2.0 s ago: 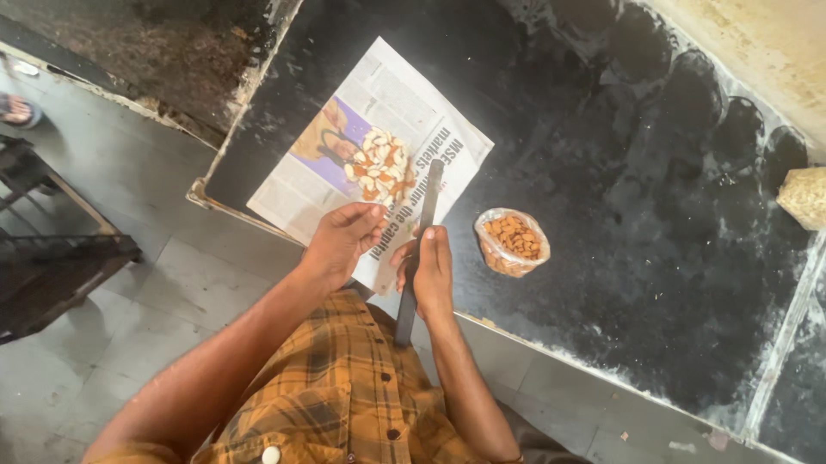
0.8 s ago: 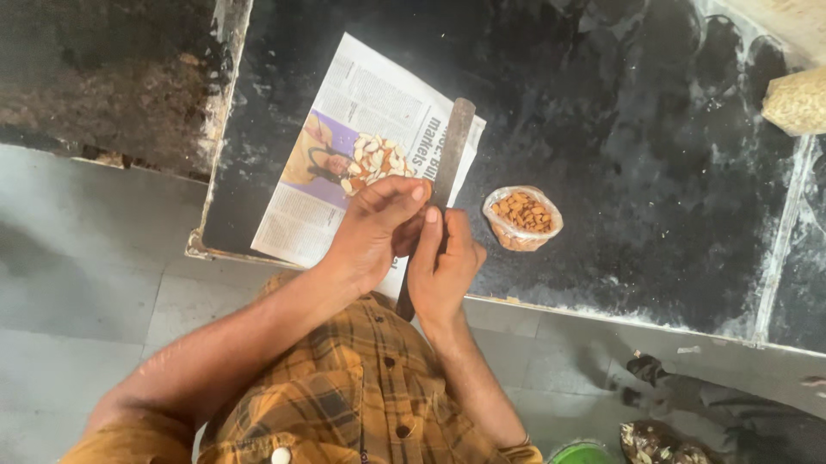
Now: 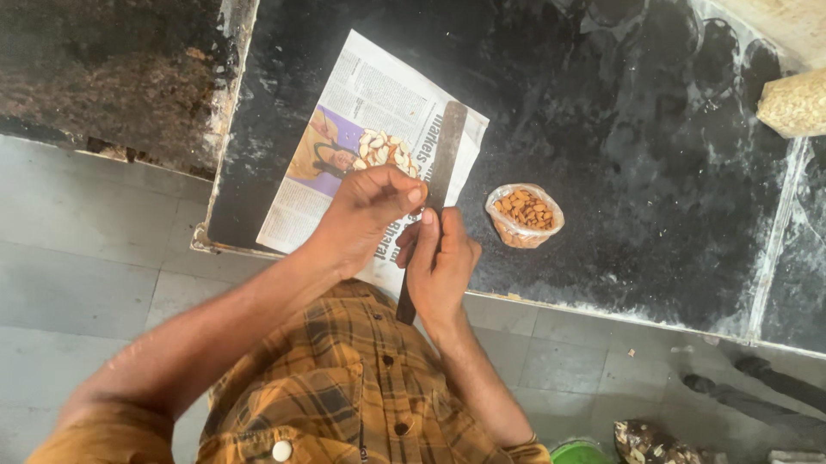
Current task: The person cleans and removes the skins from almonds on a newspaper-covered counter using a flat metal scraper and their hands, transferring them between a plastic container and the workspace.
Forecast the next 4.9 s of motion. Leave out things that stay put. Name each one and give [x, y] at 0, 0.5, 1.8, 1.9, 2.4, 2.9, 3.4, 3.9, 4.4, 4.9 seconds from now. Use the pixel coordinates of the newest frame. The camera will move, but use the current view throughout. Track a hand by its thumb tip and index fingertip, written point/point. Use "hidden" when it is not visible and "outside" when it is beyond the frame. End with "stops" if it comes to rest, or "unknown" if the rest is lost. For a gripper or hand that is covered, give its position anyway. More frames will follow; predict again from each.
long flat metal scraper knife: [432, 211] [430, 212] [417, 201] [417, 200] [452, 222] [517, 286] [532, 322] [502, 245] [455, 238] [435, 219]
almond: [422, 191] [425, 193] [419, 179] [411, 167] hidden hidden hidden hidden hidden hidden
almond: hidden hidden hidden hidden hidden hidden hidden [479, 237] [425, 210] [424, 194]
left hand: [415, 191]/[417, 196] [421, 193]/[424, 203] [414, 181]/[413, 182] [408, 175]/[407, 170] [379, 157]/[385, 151] [476, 193]/[480, 188] [497, 211]/[504, 210] [475, 239]/[480, 238] [419, 219]/[425, 210] [416, 194]/[424, 194]
right hand: [426, 212]/[421, 232] [426, 206]/[421, 232] [418, 189]/[407, 204] [416, 185]/[406, 199] [455, 204]/[444, 214] [529, 272]/[514, 283] [546, 308]/[531, 318] [484, 233]/[494, 240] [461, 225]/[446, 242] [434, 210]/[426, 221]

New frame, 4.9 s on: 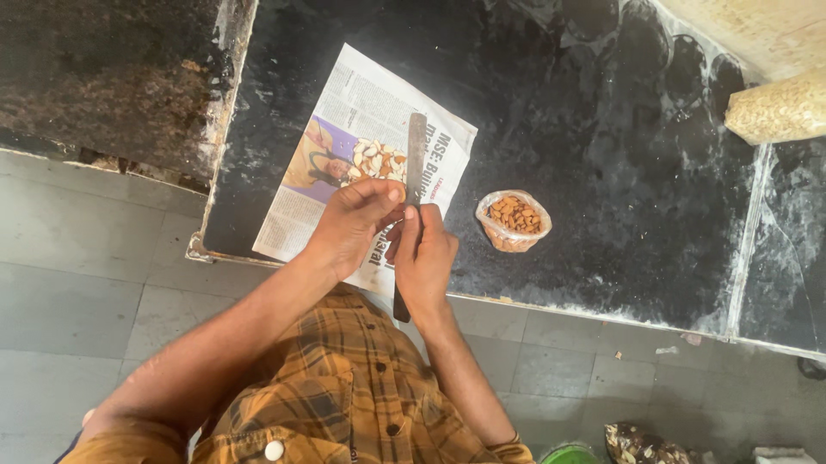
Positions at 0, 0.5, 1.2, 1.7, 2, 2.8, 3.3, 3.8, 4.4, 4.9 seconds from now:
long flat metal scraper knife: [410, 217] [413, 215] [415, 214] [420, 212] [421, 214] [420, 220] [414, 219] [429, 214] [505, 290] [522, 328]
almond: [400, 192] [404, 191] [405, 190] [410, 192] [411, 195] [415, 199] [418, 198] hidden hidden hidden
left hand: [392, 192]/[400, 193] [395, 189]/[401, 190] [397, 191]/[403, 192] [402, 193]/[405, 197] [405, 194]/[407, 198] [409, 198]/[411, 200] [408, 202]/[410, 202] [383, 176]/[385, 161] [449, 174]/[452, 169] [498, 213]/[503, 213]
right hand: [410, 207]/[402, 219] [411, 208]/[406, 223] [413, 209]/[409, 226] [417, 207]/[411, 228] [417, 209]/[412, 226] [419, 207]/[411, 225] [415, 210]/[405, 224] [426, 197]/[423, 206] [507, 271]/[502, 280] [529, 310]/[522, 313]

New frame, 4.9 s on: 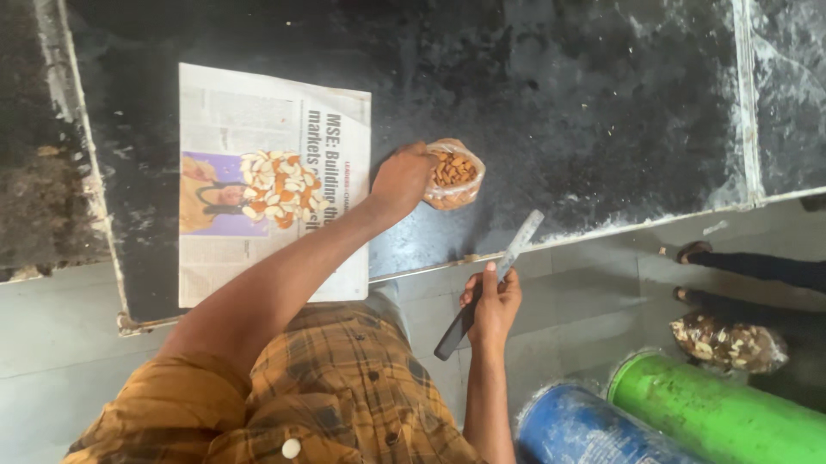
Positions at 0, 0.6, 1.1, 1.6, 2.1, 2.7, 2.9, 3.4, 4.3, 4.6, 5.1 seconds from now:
long flat metal scraper knife: [489, 284] [440, 243] [341, 216] [282, 240] [276, 236] [278, 235] [282, 235] [288, 236] [354, 206] [413, 242] [494, 281]
almond: hidden [400, 231] [318, 238] [258, 211] [260, 211] [263, 209] [266, 211] [272, 216] hidden hidden hidden
left hand: [425, 172]/[433, 170] [398, 230]/[399, 228] [314, 243]/[320, 234] [247, 212]/[262, 206] [247, 214]/[265, 209] [251, 215]/[267, 210] [254, 217]/[267, 213] [264, 220]/[273, 223] [268, 192]/[263, 175] [214, 146]/[212, 133] [425, 181]/[435, 176]
right hand: [490, 263]/[486, 268] [422, 231]/[431, 237] [327, 212]/[330, 220] [274, 231]/[279, 245] [267, 230]/[275, 245] [269, 231]/[278, 247] [273, 232]/[284, 249] [279, 232]/[288, 248] [348, 188]/[349, 204] [411, 225]/[407, 231] [502, 260]/[500, 263]

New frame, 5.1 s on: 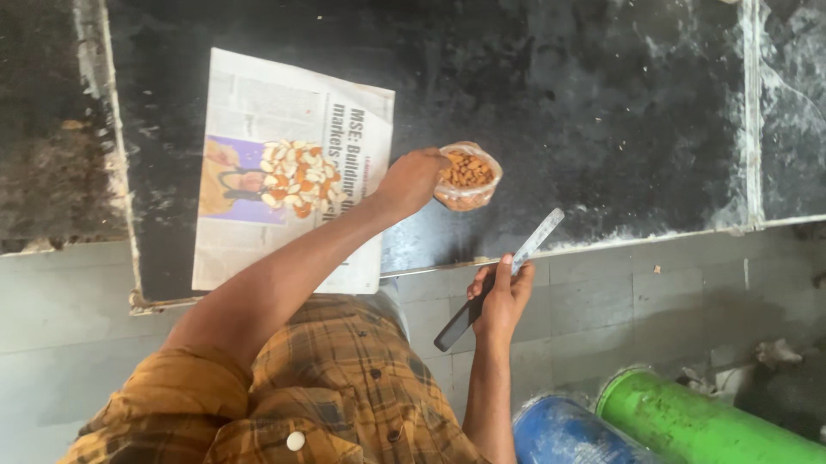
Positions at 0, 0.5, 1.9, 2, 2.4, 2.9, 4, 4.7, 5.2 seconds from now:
long flat metal scraper knife: [499, 278] [496, 281] [330, 224] [329, 225] [331, 225] [337, 227] [334, 230] [386, 201] [477, 277]
almond: hidden [446, 182] [315, 195] [313, 195] [316, 195] [327, 198] [334, 198] hidden hidden
left hand: [436, 175]/[446, 171] [444, 180]/[448, 176] [302, 194]/[320, 194] [300, 197]/[320, 198] [306, 199]/[321, 198] [317, 199]/[331, 200] [325, 200]/[332, 205] [275, 156]/[281, 147] [424, 182]/[426, 177]
right hand: [508, 257]/[506, 260] [493, 260]/[494, 264] [322, 214]/[324, 229] [321, 214]/[324, 229] [324, 215]/[329, 231] [330, 216]/[328, 225] [328, 213]/[329, 229] [377, 180]/[376, 189] [481, 253]/[476, 261]

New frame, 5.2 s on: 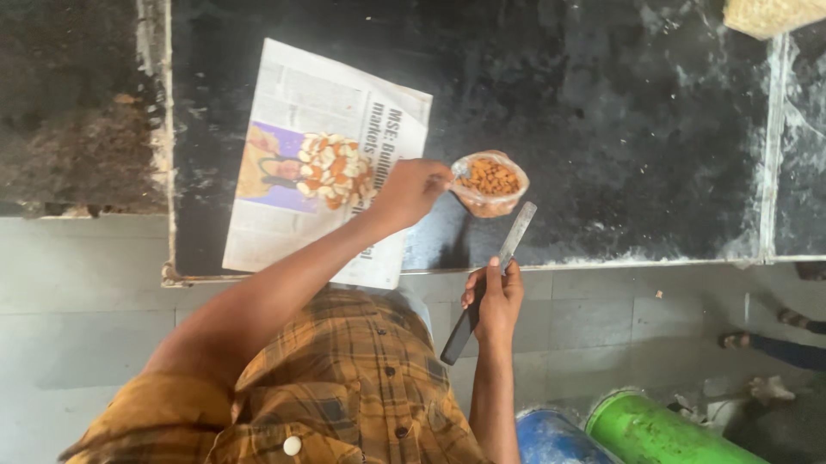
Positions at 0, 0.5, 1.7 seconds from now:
long flat metal scraper knife: [489, 282] [517, 295] [393, 207]
left hand: [446, 183]/[448, 179] [461, 177]/[469, 172] [352, 211]/[360, 206]
right hand: [495, 258]/[490, 267] [518, 272]/[514, 277] [379, 188]/[373, 193]

